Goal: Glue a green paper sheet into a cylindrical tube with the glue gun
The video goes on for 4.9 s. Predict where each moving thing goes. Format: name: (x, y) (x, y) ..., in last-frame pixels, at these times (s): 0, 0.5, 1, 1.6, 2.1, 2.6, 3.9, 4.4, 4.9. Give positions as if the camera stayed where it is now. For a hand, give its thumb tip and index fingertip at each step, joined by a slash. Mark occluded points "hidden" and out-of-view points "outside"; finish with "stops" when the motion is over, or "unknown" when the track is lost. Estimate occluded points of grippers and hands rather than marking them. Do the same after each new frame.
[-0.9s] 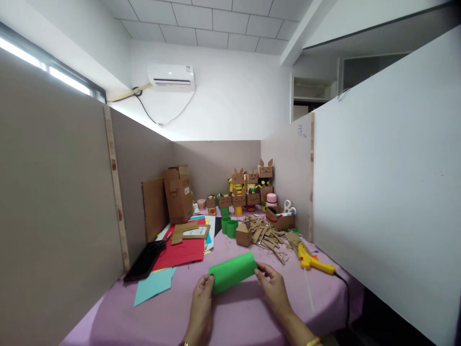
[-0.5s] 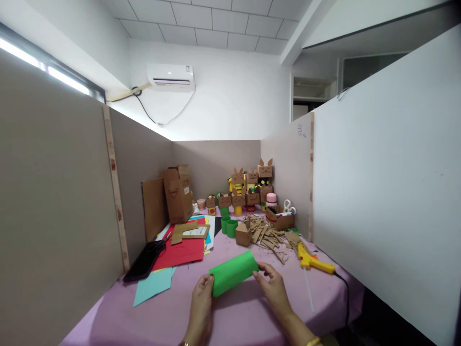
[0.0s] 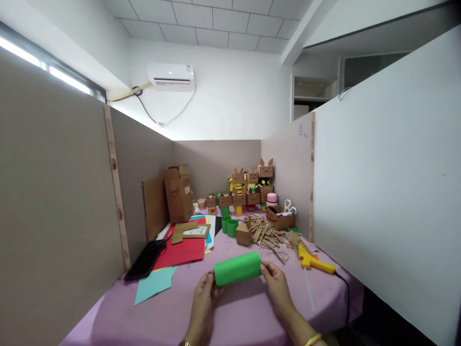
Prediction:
long green paper tube: (237, 269) (239, 272) (238, 272) (239, 280) (238, 284) (240, 288) (214, 249) (221, 252) (215, 229)
left hand: (216, 272)/(218, 271) (223, 278)/(223, 267) (229, 284)/(229, 274) (224, 284)/(227, 284) (221, 278)/(224, 284) (228, 289)/(231, 287) (195, 235)/(197, 240) (208, 243)/(209, 250) (201, 222)/(200, 227)
right hand: (260, 265)/(255, 264) (259, 274)/(255, 270) (258, 278)/(254, 269) (262, 282)/(257, 273) (254, 275)/(252, 277) (259, 274)/(256, 277) unknown

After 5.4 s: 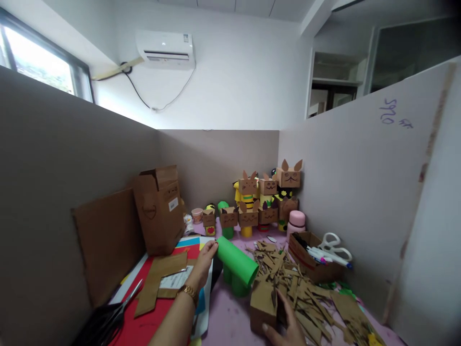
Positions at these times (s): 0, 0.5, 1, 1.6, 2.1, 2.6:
long green paper tube: (237, 261) (233, 262) (226, 269) (224, 301) (226, 302) (217, 293)
small cardboard cube: (265, 307) (268, 305) (271, 303) (271, 310) (271, 314) (269, 317)
left hand: (217, 240)/(220, 242) (213, 254)/(213, 249) (204, 257)/(204, 264) (204, 297)/(201, 294) (209, 304)/(202, 301) (196, 297)/(195, 293)

